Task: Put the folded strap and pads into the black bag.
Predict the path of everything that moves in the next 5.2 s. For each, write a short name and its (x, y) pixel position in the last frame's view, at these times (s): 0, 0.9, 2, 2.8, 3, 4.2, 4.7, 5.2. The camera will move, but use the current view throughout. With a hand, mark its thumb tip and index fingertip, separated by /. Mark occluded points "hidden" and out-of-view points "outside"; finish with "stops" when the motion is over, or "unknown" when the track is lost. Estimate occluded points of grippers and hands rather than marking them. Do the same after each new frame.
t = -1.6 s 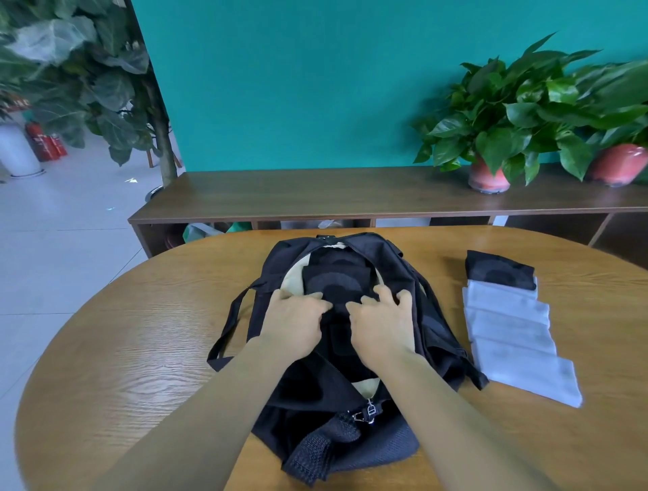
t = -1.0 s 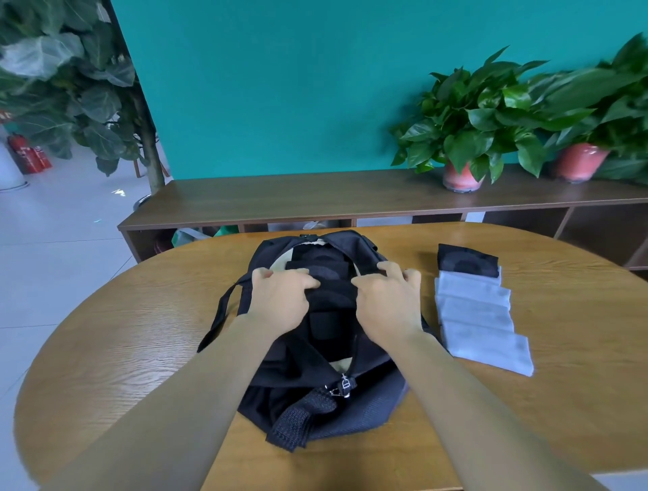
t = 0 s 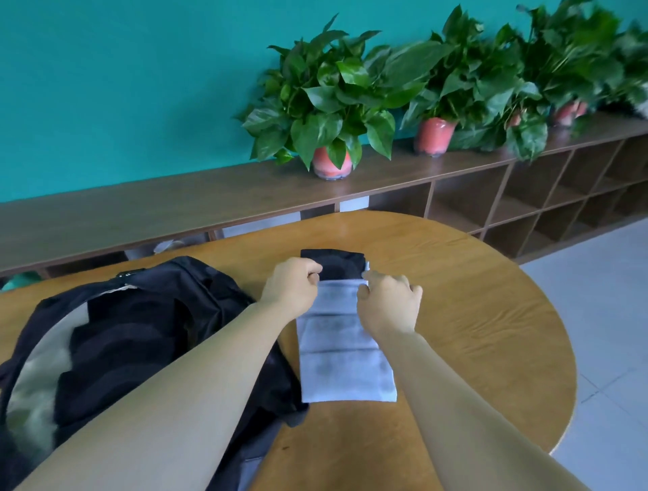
folded black pad: (335, 264) (337, 266) (329, 245) (111, 431) (115, 435) (108, 454) stops
left hand: (308, 275)/(320, 268) (316, 262)/(317, 255) (312, 240)/(307, 234) (88, 413)/(83, 388) (91, 421)/(74, 399) (147, 355)/(162, 358) (306, 336)/(315, 328) (330, 358)/(310, 342)
right hand: (371, 283)/(363, 281) (357, 266)/(363, 262) (361, 252)/(361, 242) (167, 386)/(176, 375) (159, 390)/(183, 367) (187, 355)/(184, 343) (377, 349)/(371, 349) (370, 352)/(389, 357)

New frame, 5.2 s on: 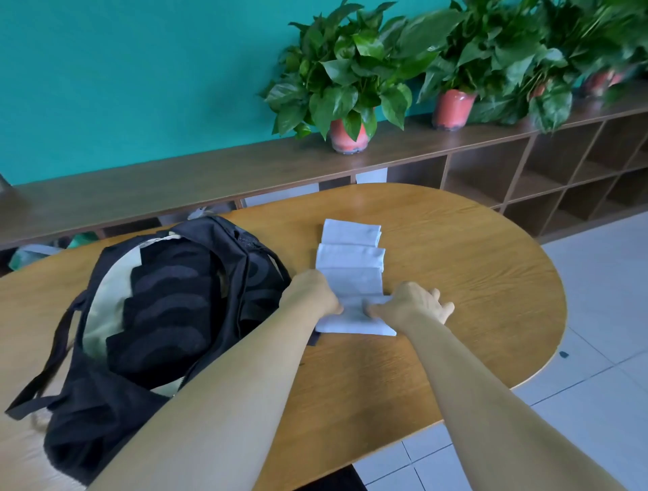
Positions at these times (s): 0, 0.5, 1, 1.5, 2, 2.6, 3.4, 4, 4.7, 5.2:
folded light gray pad: (354, 316) (352, 320) (373, 322) (234, 289) (149, 338) (145, 330) (152, 335) stops
left hand: (338, 307)/(320, 295) (334, 311)/(324, 303) (338, 312)/(338, 306) (210, 275)/(188, 280) (120, 340)/(101, 319) (109, 324)/(140, 311) (114, 322)/(149, 278) (297, 286)/(314, 282) (324, 284)/(317, 280) (326, 285)/(319, 282)
right hand: (374, 303)/(391, 307) (379, 304)/(387, 301) (405, 306)/(416, 294) (271, 269)/(284, 249) (204, 307)/(194, 287) (190, 331)/(182, 326) (176, 319)/(178, 326) (357, 297)/(355, 304) (367, 277)/(377, 286) (369, 286)/(374, 284)

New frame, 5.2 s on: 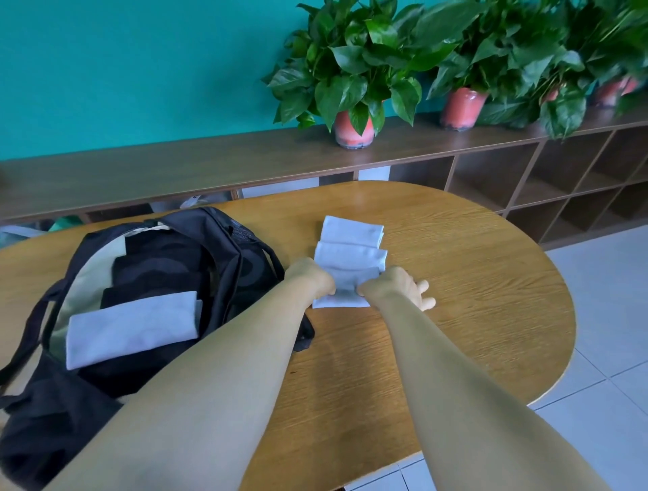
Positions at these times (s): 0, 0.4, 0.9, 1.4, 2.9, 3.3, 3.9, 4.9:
folded light gray pad: (347, 288) (354, 298) (325, 280) (133, 282) (138, 282) (145, 286) stops
left hand: (324, 285)/(317, 282) (334, 298)/(320, 284) (305, 271)/(285, 272) (99, 280)/(83, 287) (115, 306)/(139, 288) (114, 304)/(143, 297) (250, 268)/(269, 259) (325, 256)/(321, 257)
right hand: (370, 289)/(376, 287) (387, 300)/(397, 287) (369, 282)/(384, 259) (195, 271)/(209, 243) (168, 316)/(166, 314) (176, 312)/(164, 306) (289, 286)/(291, 289) (371, 258)/(382, 262)

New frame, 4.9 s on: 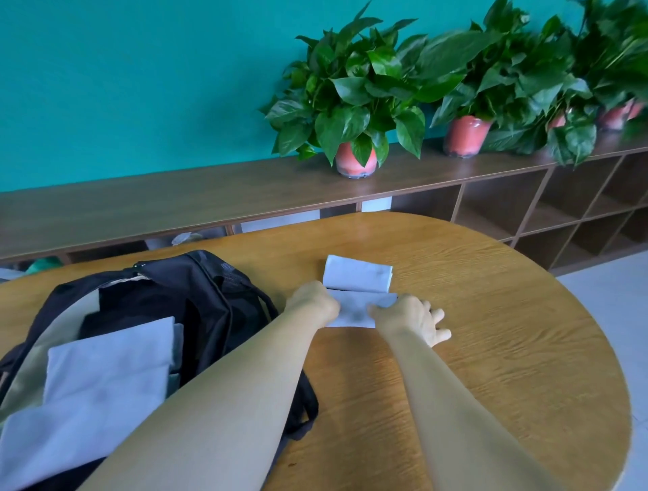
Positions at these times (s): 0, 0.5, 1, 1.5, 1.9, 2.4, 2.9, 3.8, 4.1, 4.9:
folded light gray pad: (355, 309) (366, 322) (310, 349) (37, 406) (76, 309) (115, 314) (113, 316) (125, 318) stops
left hand: (327, 303)/(323, 305) (338, 308)/(337, 309) (272, 312)/(261, 284) (22, 376)/(6, 384) (31, 312)/(65, 295) (69, 332)/(76, 323) (58, 337)/(93, 311) (71, 311)/(111, 299) (208, 313)/(233, 297) (327, 263)/(315, 251)
right hand: (378, 305)/(391, 308) (398, 320)/(405, 316) (361, 328)/(386, 311) (170, 338)/(185, 322) (163, 272)/(171, 260) (178, 290)/(179, 289) (141, 352)/(160, 337) (162, 297)/(166, 315) (270, 307)/(274, 286) (376, 269)/(389, 283)

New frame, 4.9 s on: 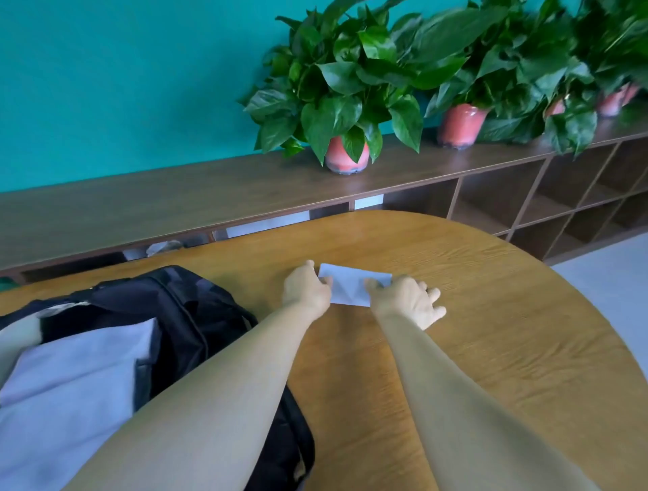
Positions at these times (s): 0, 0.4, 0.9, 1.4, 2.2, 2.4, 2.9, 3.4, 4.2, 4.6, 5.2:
folded light gray pad: (353, 285) (353, 287) (349, 281) (77, 341) (83, 310) (107, 310) (97, 307) (104, 313) (95, 311) (93, 310) (98, 312)
black backpack: (132, 400) (132, 400) (132, 400) (132, 400) (132, 400) (132, 400) (132, 400) (132, 400) (132, 400) (140, 433) (127, 435)
left hand: (322, 272)/(308, 259) (328, 285)/(318, 280) (312, 279)/(303, 276) (42, 343)/(6, 352) (9, 332)/(5, 309) (27, 311)/(8, 312) (69, 346)/(119, 302) (71, 355)/(129, 296) (50, 330)/(88, 277) (1, 344)/outside (11, 317)/(11, 295)
right hand: (375, 277)/(389, 291) (371, 279)/(387, 282) (378, 273)/(393, 274) (121, 315)/(139, 310) (121, 290)/(136, 289) (118, 296)/(141, 294) (135, 303)/(144, 294) (176, 275)/(176, 285) (141, 352)/(123, 331) (53, 352)/(78, 313) (51, 347)/(79, 319)

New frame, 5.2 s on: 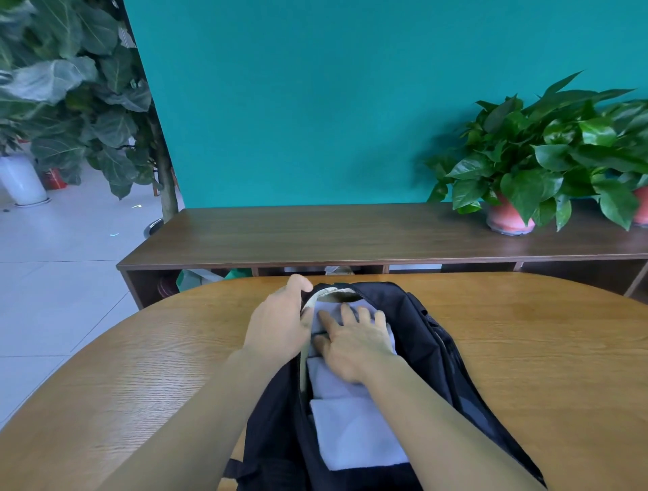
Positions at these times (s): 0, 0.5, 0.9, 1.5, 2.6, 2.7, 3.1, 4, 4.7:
black backpack: (364, 417) (364, 420) (364, 421) (361, 420) (364, 442) (366, 439) (363, 436) (367, 438) (370, 446)
left hand: (307, 302)/(309, 287) (304, 331)/(317, 287) (302, 338)/(320, 282) (300, 333)/(319, 277) (290, 380)/(302, 335) (289, 376)/(301, 328) (282, 368)/(294, 307) (310, 399)/(288, 310) (321, 413)/(315, 352)
right hand: (319, 330)/(324, 314) (316, 336)/(335, 318) (320, 347)/(321, 314) (304, 335)/(307, 310) (358, 355)/(349, 340) (348, 355)/(340, 339) (342, 348)/(336, 354) (328, 415)/(352, 357) (344, 462)/(345, 380)

